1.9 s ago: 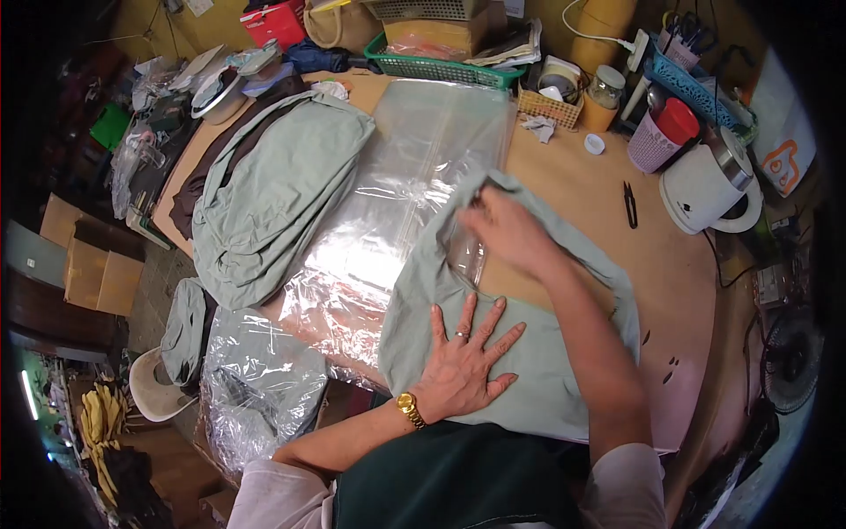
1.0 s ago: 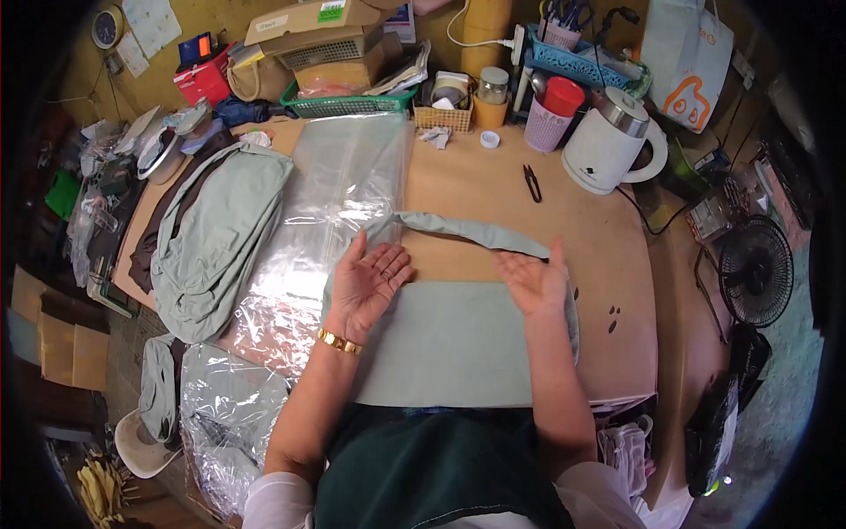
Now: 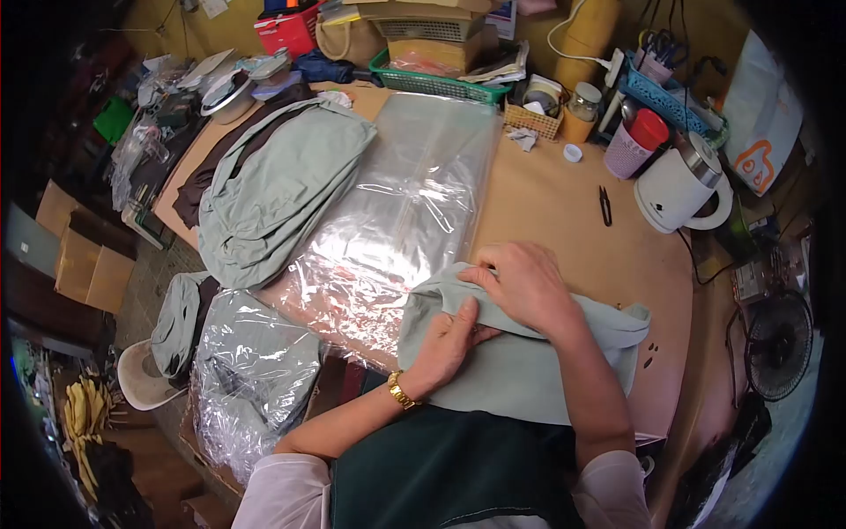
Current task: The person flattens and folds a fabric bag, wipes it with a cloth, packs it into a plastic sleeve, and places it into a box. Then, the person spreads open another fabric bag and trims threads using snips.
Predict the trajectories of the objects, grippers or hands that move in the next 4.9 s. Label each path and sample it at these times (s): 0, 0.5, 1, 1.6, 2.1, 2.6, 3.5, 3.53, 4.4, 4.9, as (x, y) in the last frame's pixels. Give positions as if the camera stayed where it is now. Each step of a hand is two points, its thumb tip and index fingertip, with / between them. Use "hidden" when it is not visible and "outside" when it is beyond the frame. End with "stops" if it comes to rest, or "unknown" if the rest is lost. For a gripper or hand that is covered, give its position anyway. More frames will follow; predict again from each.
pale green fabric shoulder bag: (509, 357) (498, 343) (522, 305) (518, 320) (525, 315) (527, 333) (530, 329) (529, 330) (508, 325) (510, 343)
left hand: (468, 297)/(493, 295) (422, 270)/(458, 269) (514, 319)/(518, 269) (543, 257)/(575, 222) (610, 230)/(615, 222) (621, 322)/(629, 312) (575, 241)/(580, 230) (570, 240)/(574, 230) (446, 235)/(443, 218) (478, 241)/(468, 254)
right hand: (471, 264)/(482, 262) (556, 297)/(559, 283) (534, 311)/(557, 265) (558, 310)/(588, 280) (554, 320)/(584, 282) (552, 323)/(582, 287) (606, 271)/(627, 246) (602, 268)/(618, 247) (594, 269)/(599, 264) (534, 251)/(541, 256)

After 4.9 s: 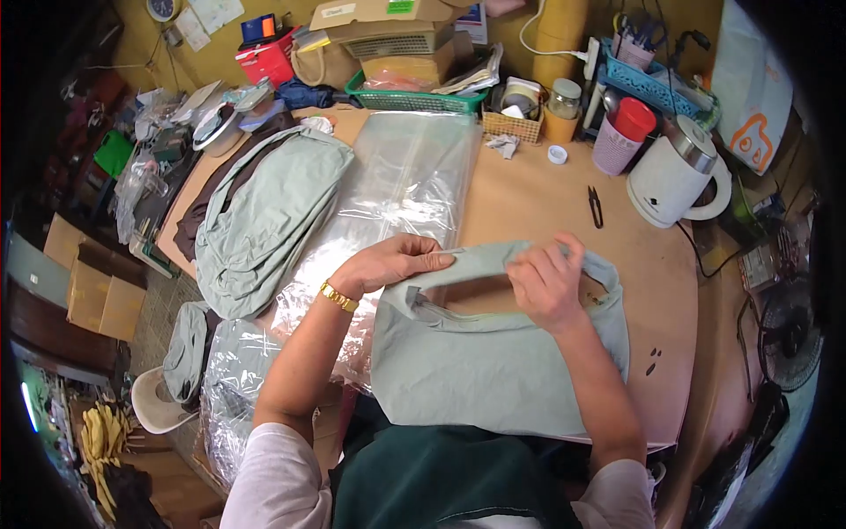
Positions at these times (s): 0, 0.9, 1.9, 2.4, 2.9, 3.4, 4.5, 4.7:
pale green fabric shoulder bag: (489, 364) (494, 367) (514, 339) (510, 320) (506, 318) (512, 341) (514, 327) (511, 332)
left hand: (449, 262)/(442, 275) (498, 300)/(481, 313) (418, 232)/(419, 227) (438, 389)/(478, 336) (411, 359)/(415, 350) (405, 350)/(405, 345) (484, 336)/(482, 283) (479, 343)/(476, 291)
right hand: (510, 266)/(516, 272) (504, 339)/(508, 356) (619, 255)/(633, 230) (565, 348)/(589, 305) (565, 391)/(580, 345) (593, 397)/(604, 395) (531, 379)/(560, 331) (554, 381)/(564, 341)

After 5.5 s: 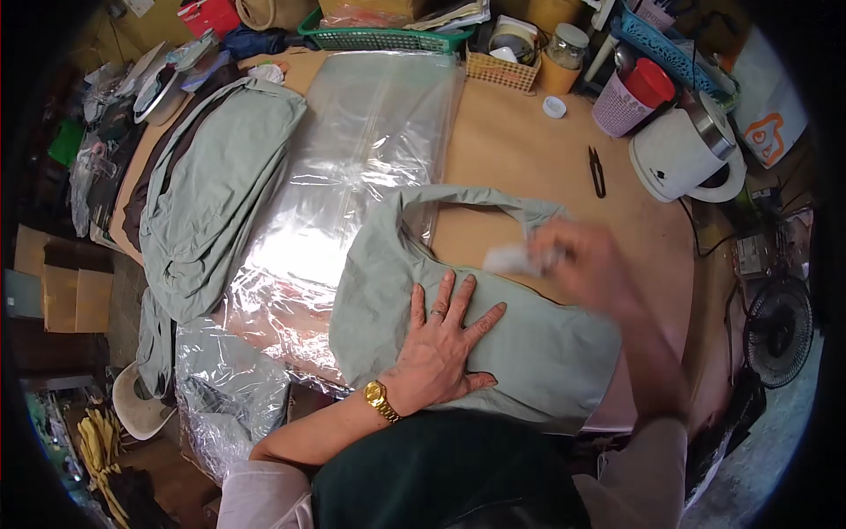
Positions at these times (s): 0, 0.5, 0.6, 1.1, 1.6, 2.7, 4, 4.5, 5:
pale green fabric shoulder bag: (482, 337) (481, 338) (481, 335) (476, 339) (479, 327) (474, 338) (483, 335) (482, 339) (491, 358)
small white wiping cloth: (516, 261) (495, 291) (516, 295) (485, 281) (517, 261) (507, 312) (483, 255) (502, 262) (498, 259)
left hand: (493, 381)/(505, 307) (494, 381)/(500, 309) (495, 381)/(501, 309) (461, 276)/(464, 267) (401, 232)/(408, 255) (501, 365)/(500, 313) (498, 356)/(497, 298) (496, 351)/(496, 297) (477, 355)/(491, 315)
right hand: (546, 259)/(527, 248) (501, 299)/(497, 293) (524, 305)/(519, 300) (510, 293)/(496, 287) (529, 273)/(526, 264) (504, 320)/(500, 303) (500, 278)/(493, 276) (515, 293)/(511, 286) (523, 280)/(519, 276)

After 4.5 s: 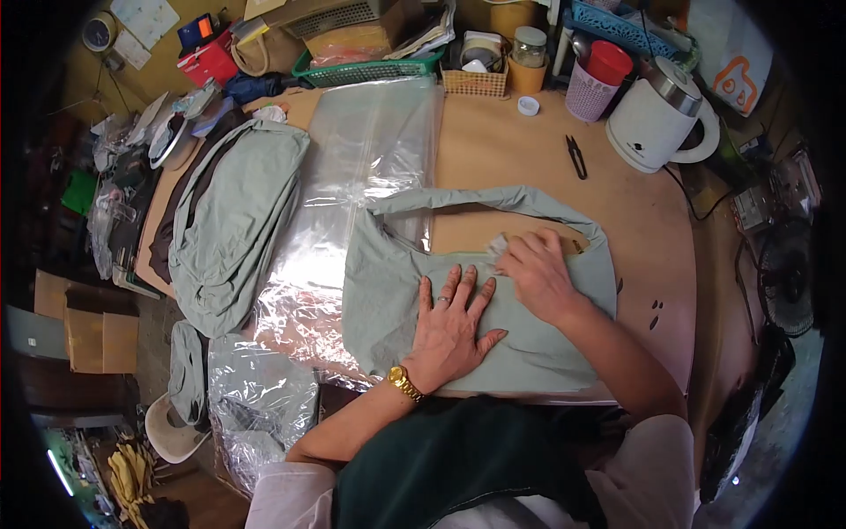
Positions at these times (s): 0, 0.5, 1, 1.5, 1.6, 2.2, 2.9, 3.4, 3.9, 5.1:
pale green fabric shoulder bag: (481, 315) (489, 330) (484, 332) (484, 304) (479, 293) (509, 251) stops
small white wiping cloth: (498, 251) (495, 250) (476, 268) (491, 124) stops
clear plastic sleeve: hidden hidden hidden hidden hidden hidden (283, 253) (316, 237) (312, 235) (309, 240)
left hand: (499, 329)/(491, 279) (483, 336)/(489, 295) (477, 333)/(480, 293) (478, 311)/(468, 253) (448, 284)/(427, 232) (331, 363)/(312, 316) (307, 317)/(296, 283) (300, 299)/(274, 271) (272, 316)/(247, 297) (279, 343)/(284, 342)
right hand: (509, 274)/(504, 267) (514, 261)/(510, 258) (488, 285)/(486, 287) (508, 254)/(511, 206) (512, 299)/(525, 247) (563, 298)/(581, 247) (257, 319)/(260, 319) (325, 402)/(319, 394) (291, 315)/(274, 294) (287, 317)/(275, 293)

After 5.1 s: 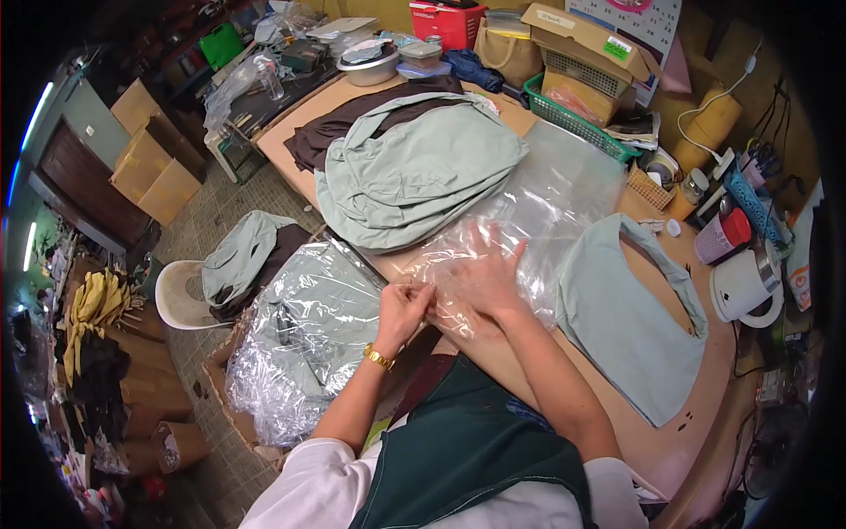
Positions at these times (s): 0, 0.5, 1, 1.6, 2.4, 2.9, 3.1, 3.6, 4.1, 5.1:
clear plastic sleeve: (516, 225) (495, 253) (263, 376) (465, 337) (582, 372) (571, 369) (574, 373) (567, 373) (553, 373) (561, 372)
left hand: (429, 288)/(429, 290) (420, 316)/(416, 343) (85, 456)/(93, 461) (573, 336)/(569, 284) (582, 352)/(586, 337) (575, 333)/(574, 312) (585, 334)/(592, 320) (584, 325)/(587, 318) (578, 332)/(571, 337) (589, 351)/(567, 361)
right hand: (450, 271)/(447, 246) (461, 262)/(464, 245) (451, 272)/(451, 253) (588, 345)/(579, 342) (657, 358)/(686, 333) (596, 352)/(607, 341) (592, 353)/(602, 338) (596, 346)/(597, 350) (597, 342)/(597, 354) (607, 345)/(606, 354)

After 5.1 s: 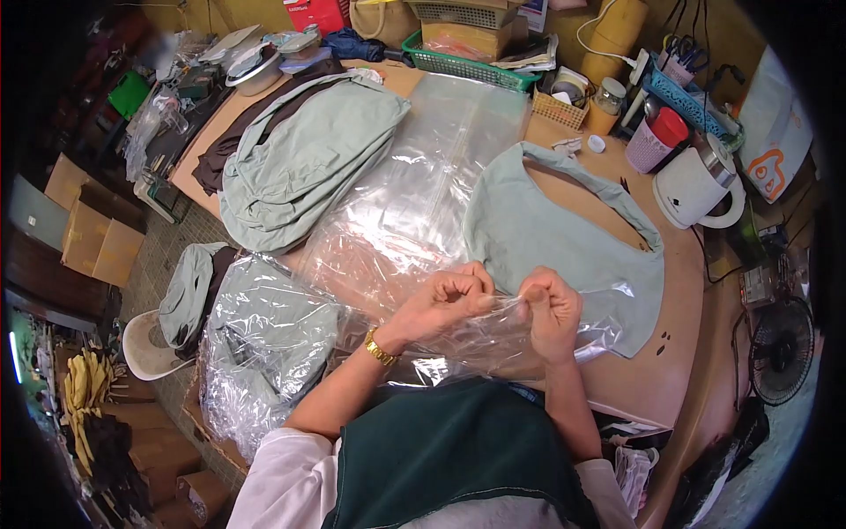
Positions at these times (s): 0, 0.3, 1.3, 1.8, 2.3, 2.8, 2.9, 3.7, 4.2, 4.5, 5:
clear plastic sleeve: (469, 328) (428, 312) (417, 280) (447, 274) (472, 314) (459, 291) (488, 294) (515, 327) (475, 298) (504, 323) (491, 302)
left hand: (493, 299)/(475, 315) (412, 220)/(424, 241) (409, 124)/(398, 156) (424, 88)/(428, 112) (448, 197)/(444, 211) (417, 178)/(438, 179) (428, 205)/(447, 216) (432, 259)/(434, 279) (407, 212)/(418, 225) (424, 278)/(420, 293) (405, 256)/(421, 247)
right hand: (519, 286)/(523, 296) (537, 345)/(556, 341) (481, 390)/(477, 356) (550, 406)/(538, 367) (676, 303)/(656, 298) (580, 352)/(574, 360) (614, 322)/(597, 324) (660, 327)/(643, 344) (597, 342)/(583, 349) (654, 323)/(634, 346) (641, 325)/(617, 320)

